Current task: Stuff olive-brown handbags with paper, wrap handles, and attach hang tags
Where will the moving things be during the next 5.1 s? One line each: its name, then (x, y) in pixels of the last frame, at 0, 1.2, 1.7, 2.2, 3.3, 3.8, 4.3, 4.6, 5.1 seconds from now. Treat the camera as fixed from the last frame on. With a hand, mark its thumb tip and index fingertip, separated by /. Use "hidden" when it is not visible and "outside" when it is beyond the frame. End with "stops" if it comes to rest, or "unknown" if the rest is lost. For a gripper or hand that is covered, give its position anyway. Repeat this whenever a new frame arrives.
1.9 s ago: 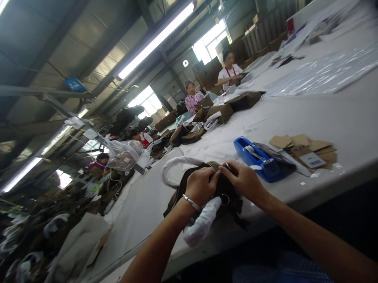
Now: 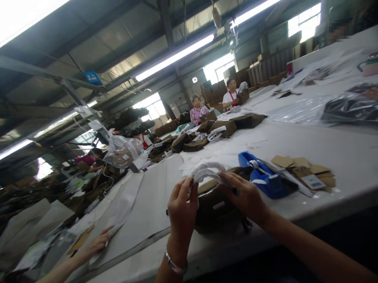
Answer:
olive-brown handbag with white-wrapped handles: (216, 204) (219, 204) (212, 208) (195, 205) (211, 211) (217, 215) (222, 211) (220, 215) (221, 216)
white serrated paper tie strip: hidden hidden hidden hidden (220, 180) (227, 185) (223, 176) (220, 177) (219, 180)
left hand: (195, 186)/(194, 179) (212, 191)/(213, 178) (185, 168)/(192, 177) (165, 185)/(166, 192) (219, 183)/(209, 174) (224, 184)/(216, 173) (208, 172)/(202, 163) (213, 175)/(213, 175) (214, 170)/(213, 168)
right hand: (223, 186)/(218, 175) (237, 184)/(233, 179) (230, 186)/(224, 176) (229, 176)/(229, 174) (226, 171)/(233, 166) (238, 187)/(230, 177) (222, 181)/(226, 192) (229, 190)/(229, 186) (224, 184)/(222, 185)

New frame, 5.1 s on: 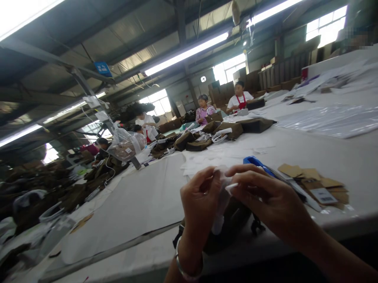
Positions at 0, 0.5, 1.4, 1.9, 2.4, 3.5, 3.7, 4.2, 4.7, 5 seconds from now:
olive-brown handbag with white-wrapped handles: (224, 222) (227, 219) (213, 213) (225, 212) (225, 203) (217, 200) stops
white serrated paper tie strip: (226, 184) (223, 179) (228, 196) (241, 209) (236, 171) (207, 208) stops
left hand: (220, 173)/(219, 170) (219, 180)/(221, 174) (179, 164)/(176, 158) (226, 181)/(223, 168) (215, 177)/(221, 163) (248, 219)/(254, 212) (261, 228)/(266, 221) (256, 227)/(259, 234) (245, 220)/(245, 215) (254, 226)/(247, 214)
right hand: (231, 189)/(229, 190) (223, 177)/(223, 184) (235, 190)/(228, 190) (242, 194)/(232, 195) (239, 168)/(232, 168) (273, 207)/(265, 207) (288, 212)/(286, 215) (274, 229)/(257, 221) (263, 226)/(258, 227) (267, 226)/(262, 226)

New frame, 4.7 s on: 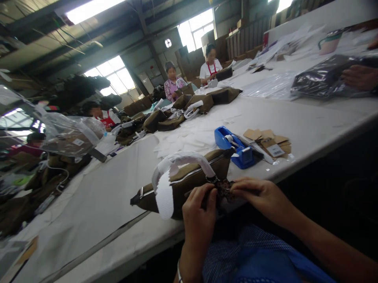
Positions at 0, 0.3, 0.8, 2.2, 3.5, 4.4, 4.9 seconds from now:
left hand: (216, 191)/(216, 187) (224, 194)/(218, 185) (223, 194)/(217, 186) (218, 189)/(218, 188) (217, 190)/(210, 178) (215, 186)/(213, 180) (218, 188)/(213, 178)
right hand: (231, 193)/(228, 193) (235, 191)/(231, 192) (237, 176)/(228, 175) (222, 189)/(217, 184) (226, 180)/(225, 184) (226, 179)/(223, 181) (223, 179)/(221, 181)

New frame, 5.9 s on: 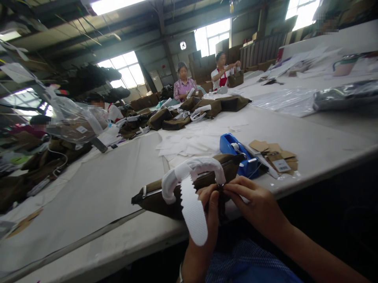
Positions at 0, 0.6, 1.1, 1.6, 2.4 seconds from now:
left hand: (217, 192)/(220, 185) (208, 185)/(209, 188) (211, 186)/(213, 190) (231, 192)/(235, 188) (228, 193)/(224, 181)
right hand: (226, 190)/(220, 189) (234, 184)/(230, 181) (250, 190)/(247, 187) (240, 190)/(236, 189) (234, 193)/(231, 191)

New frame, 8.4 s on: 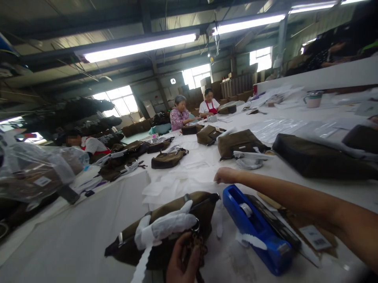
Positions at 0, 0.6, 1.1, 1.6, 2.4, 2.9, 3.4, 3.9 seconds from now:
olive-brown handbag with white-wrapped handles: (164, 232) (161, 253) (164, 255) (170, 244) (176, 246) stops
white tissue paper sheet: hidden (231, 171) outside outside outside outside outside outside
left hand: (199, 245)/(191, 236) (194, 259)/(194, 240) (197, 274)/(200, 261) (209, 274)/(213, 266) outside/(179, 269) (214, 274)/(208, 255) (212, 278)/(207, 260) outside/(207, 261)
right hand: (212, 179)/(214, 178) (245, 162)/(239, 156) outside/(263, 274) (221, 265)/(213, 260) (210, 266)/(202, 245) (216, 266)/(210, 255) outside/(221, 276) outside

